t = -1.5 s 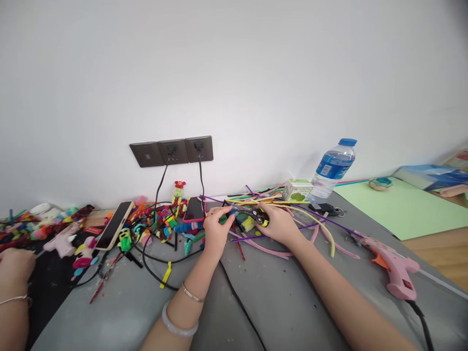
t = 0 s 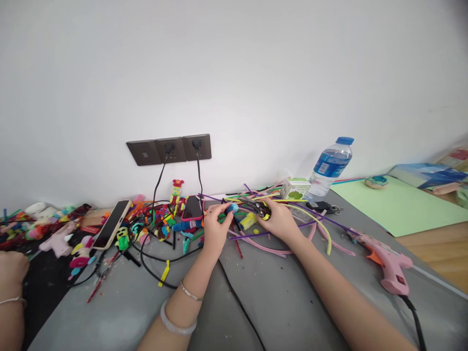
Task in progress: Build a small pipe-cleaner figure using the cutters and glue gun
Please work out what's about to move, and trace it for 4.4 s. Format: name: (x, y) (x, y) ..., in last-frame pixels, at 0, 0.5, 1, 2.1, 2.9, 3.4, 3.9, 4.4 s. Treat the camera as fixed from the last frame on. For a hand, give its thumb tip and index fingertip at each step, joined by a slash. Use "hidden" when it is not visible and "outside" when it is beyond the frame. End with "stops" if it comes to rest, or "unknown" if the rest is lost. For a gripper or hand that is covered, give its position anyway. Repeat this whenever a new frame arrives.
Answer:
black and yellow cutters: (261, 211) (261, 214) (287, 194) (296, 214) stops
blue and black pipe-cleaner piece: (233, 209) (234, 210) (233, 210) (243, 215) (257, 203) (256, 203) (259, 202) (252, 208)
yellow and blue pipe-cleaner piece: (247, 221) (247, 221) (247, 221) hidden (245, 218) (224, 205) (233, 212) (239, 217)
left hand: (230, 212)/(232, 204) (233, 213)/(234, 206) (231, 215)/(229, 196) (245, 220)/(243, 210) (240, 226)/(245, 212) (230, 210)/(225, 202) (241, 219)/(240, 212) (240, 224)/(243, 215)
right hand: (259, 215)/(257, 204) (257, 219)/(257, 209) (279, 199)/(283, 189) (248, 221)/(241, 208) (260, 203)/(259, 194) (260, 203)/(260, 198) (265, 200)/(261, 195) (258, 209)/(259, 203)

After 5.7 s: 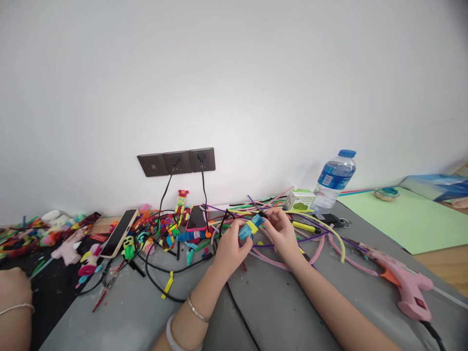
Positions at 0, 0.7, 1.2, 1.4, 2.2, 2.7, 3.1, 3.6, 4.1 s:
yellow and blue pipe-cleaner piece: (248, 230) (244, 228) (241, 226) (238, 225) (239, 229) (241, 229) stops
left hand: (247, 238)/(247, 227) (241, 233)/(243, 227) (238, 230)/(239, 226) (236, 230)/(236, 225) (239, 233)/(241, 224) (240, 234)/(244, 224) (246, 235)/(246, 226) stops
right hand: (262, 218)/(267, 217) (261, 218)/(262, 216) (260, 220)/(258, 214) (259, 223)/(257, 215) (257, 224)/(253, 217) (261, 220)/(262, 214) (261, 222)/(255, 213) (262, 222)/(260, 217) (263, 220)/(260, 219)

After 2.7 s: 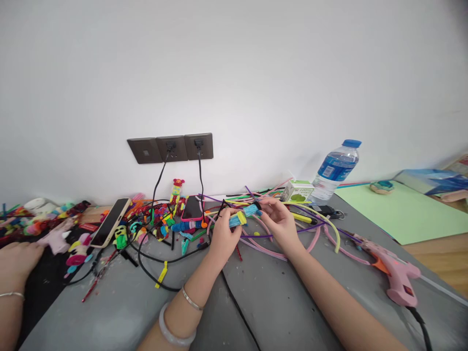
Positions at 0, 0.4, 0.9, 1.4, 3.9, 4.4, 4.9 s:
pink glue gun: (391, 265) (391, 265) (391, 265) (391, 265) hidden (344, 229) (287, 232)
blue and black pipe-cleaner piece: (252, 210) (249, 213) (250, 211) (252, 214) (263, 226) stops

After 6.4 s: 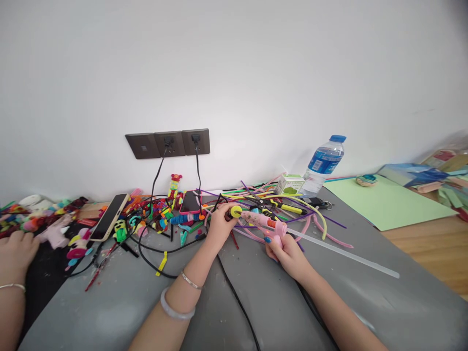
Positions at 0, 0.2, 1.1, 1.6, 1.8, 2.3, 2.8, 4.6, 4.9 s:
pink glue gun: (266, 223) (264, 224) (265, 226) (268, 223) (269, 223) (267, 226) (268, 225) hidden (353, 236)

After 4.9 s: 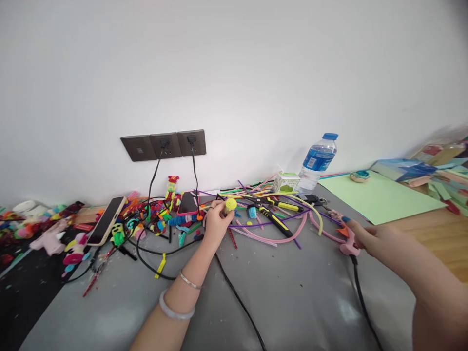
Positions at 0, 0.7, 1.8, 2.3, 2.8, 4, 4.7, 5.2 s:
blue and black pipe-cleaner piece: (252, 213) (250, 212) (244, 211) (245, 206) (249, 194) (242, 199) (245, 197) (247, 196)
right hand: (338, 218)/(351, 241) (248, 206)/(251, 205) (251, 209)/(250, 212) (252, 212)/(253, 212) (255, 193)/(248, 190) (247, 197)/(245, 196) (246, 196)/(248, 194) (253, 198)/(244, 193)

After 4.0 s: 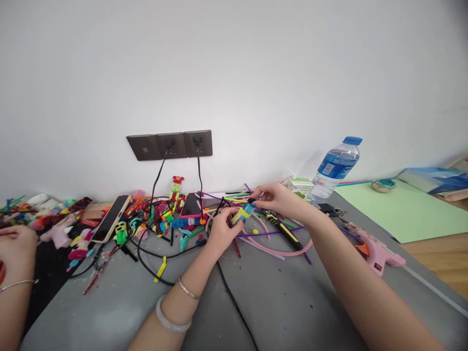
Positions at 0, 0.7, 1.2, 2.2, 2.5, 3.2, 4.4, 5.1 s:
blue and black pipe-cleaner piece: (249, 208) (251, 206) (253, 205) (253, 208) (254, 209) (241, 215) stops
yellow and blue pipe-cleaner piece: (241, 215) (242, 214) (241, 213) (240, 216) (242, 217) (229, 219) stops
left hand: (241, 222)/(242, 214) (244, 219)/(243, 211) (244, 216)/(242, 210) (240, 218)/(240, 217) (240, 218)/(241, 219) (219, 206)/(224, 215) stops
right hand: (253, 203)/(252, 202) (253, 203)/(255, 200) (260, 206)/(250, 199) (259, 209)/(252, 205) (260, 210)/(254, 207) (246, 215)/(243, 212) (244, 218)/(240, 211) (247, 219)/(241, 208)

